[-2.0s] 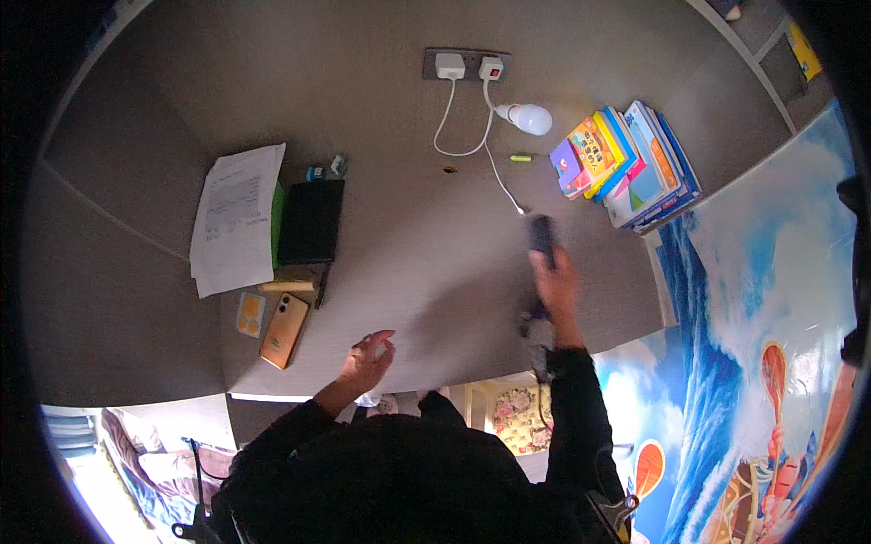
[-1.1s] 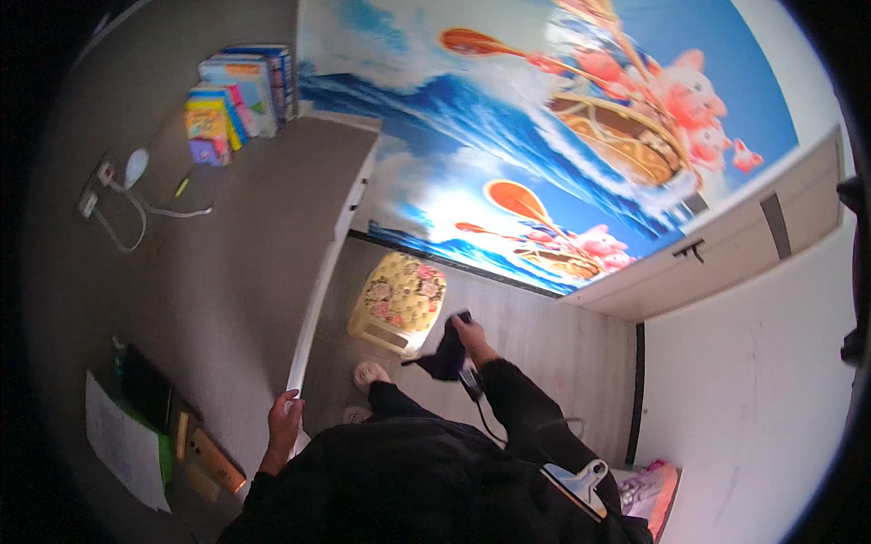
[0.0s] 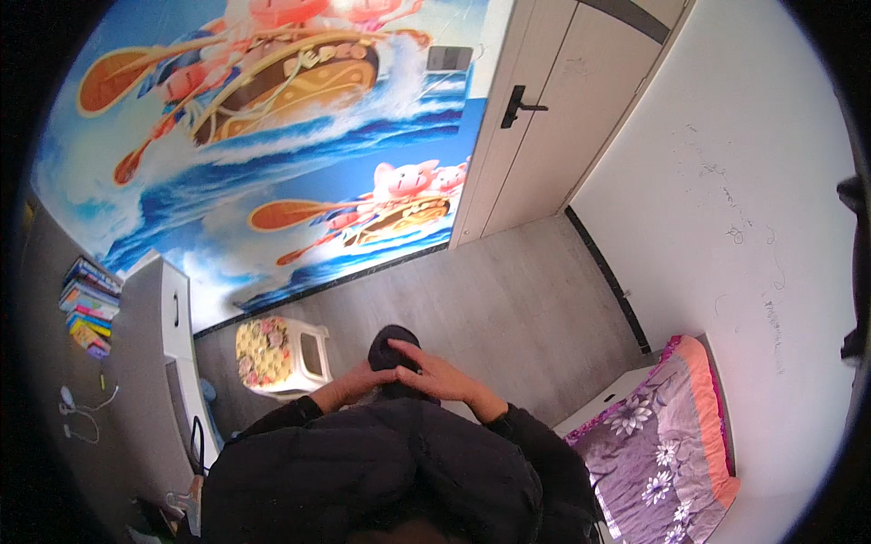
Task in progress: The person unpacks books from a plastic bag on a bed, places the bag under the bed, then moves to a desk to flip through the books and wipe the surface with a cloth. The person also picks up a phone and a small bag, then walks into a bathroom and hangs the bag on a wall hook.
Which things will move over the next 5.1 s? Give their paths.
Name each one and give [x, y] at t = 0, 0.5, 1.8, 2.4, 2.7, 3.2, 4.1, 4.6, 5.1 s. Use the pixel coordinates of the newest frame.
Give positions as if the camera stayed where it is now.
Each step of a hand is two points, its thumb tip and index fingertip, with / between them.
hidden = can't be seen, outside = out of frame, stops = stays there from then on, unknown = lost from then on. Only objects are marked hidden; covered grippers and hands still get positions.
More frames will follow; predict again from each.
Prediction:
dark gray and purple cloth: [393, 355] [451, 256] [502, 194] [497, 189] [513, 180] [553, 167] [546, 113] [521, 93] [505, 70]
crumpled white tissue: [337, 368] [427, 272] [492, 212] [477, 205] [490, 193] [535, 176] [536, 120] [514, 90] [497, 69]
light wooden door with black handle: [565, 109] [565, 109] [567, 76] [643, 137] [658, 168] [673, 235] [673, 235] hidden hidden
left hand: [400, 373]/[403, 359] [451, 248]/[458, 256] [503, 186]/[497, 200] [498, 178]/[496, 191] [512, 166]/[514, 184] [555, 153]/[552, 168] [543, 101]/[549, 115] [515, 82]/[519, 94] [504, 63]/[504, 72]
right hand: [397, 371]/[393, 345] [488, 242]/[479, 249] [524, 124]/[524, 143] [610, 201]/[607, 200] [634, 259]/[627, 257] [638, 277]/[630, 276] [583, 179]/[576, 181] [557, 136]/[559, 142] [541, 103]/[540, 109]

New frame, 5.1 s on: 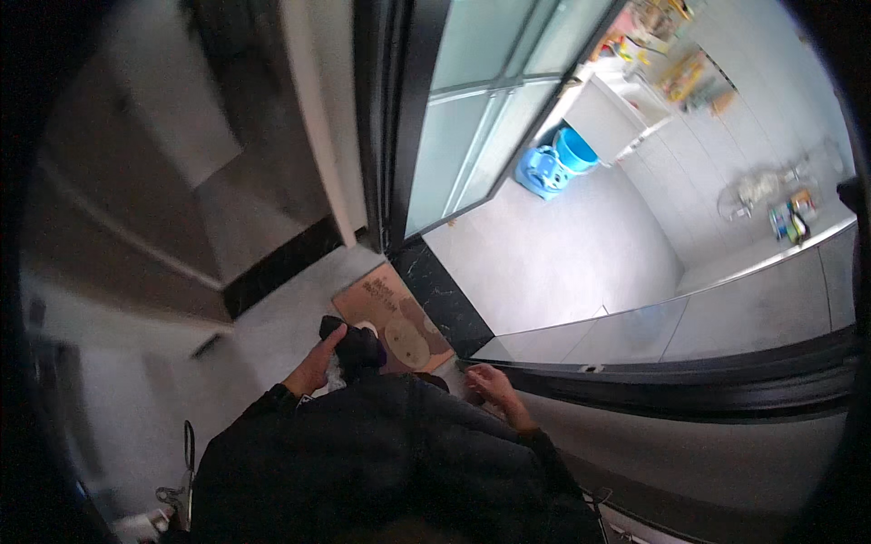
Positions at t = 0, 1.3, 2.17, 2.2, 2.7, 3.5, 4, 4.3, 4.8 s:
dark gray and purple cloth: [355, 348] [585, 183] [646, 240] [650, 242] [689, 264] [747, 259] [759, 270] [764, 278] [770, 288]
crumpled white tissue: [333, 375] [579, 193] [641, 373] [642, 382] hidden hidden hidden hidden hidden
left hand: [346, 329]/[357, 328] [590, 173]/[592, 193] [654, 233]/[647, 240] [658, 236]/[650, 243] [697, 258]/[687, 264] [746, 257]/[750, 262] [763, 263]/[766, 263] [771, 265]/[772, 268] [775, 284]/[776, 288]
right hand: [467, 372]/[466, 372] [582, 196]/[587, 192] [639, 370]/[636, 375] [643, 379]/[639, 385] [679, 342]/[674, 345] [754, 301]/[752, 302] [759, 278]/[756, 277] [760, 288]/[760, 288] [766, 294]/[770, 294]

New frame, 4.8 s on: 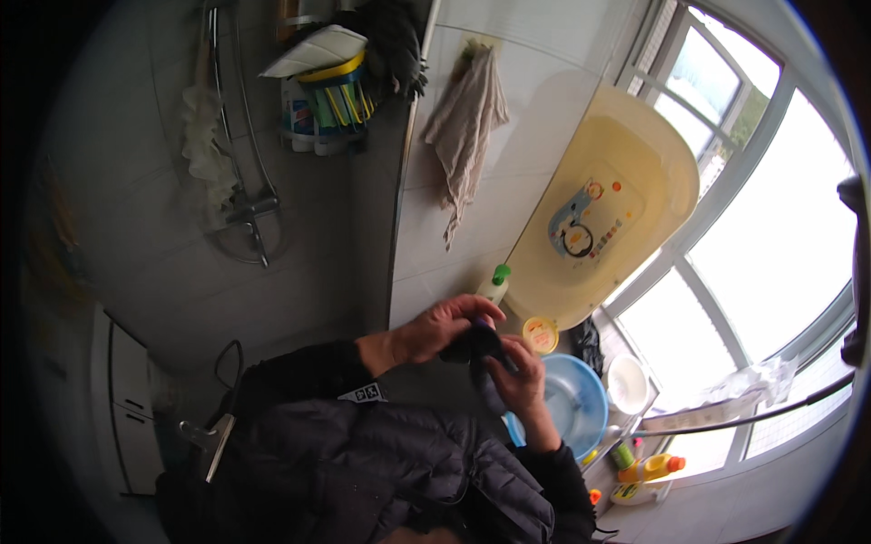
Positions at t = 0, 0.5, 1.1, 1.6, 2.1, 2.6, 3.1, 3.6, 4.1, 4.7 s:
dark gray and purple cloth: [480, 354] [462, 281] [437, 234] [473, 133] [468, 140] [468, 140] hidden hidden hidden hidden
left hand: [480, 325]/[497, 315] [464, 284]/[470, 244] [411, 172]/[430, 176] [417, 134]/[432, 125] [418, 293]/[421, 304] [449, 429]/[448, 434] outside outside unknown
right hand: [489, 359]/[497, 341] [480, 268]/[482, 267] [526, 219]/[521, 217] [534, 84]/[535, 91] [482, 384]/[477, 394] [402, 498]/[397, 499] outside outside unknown

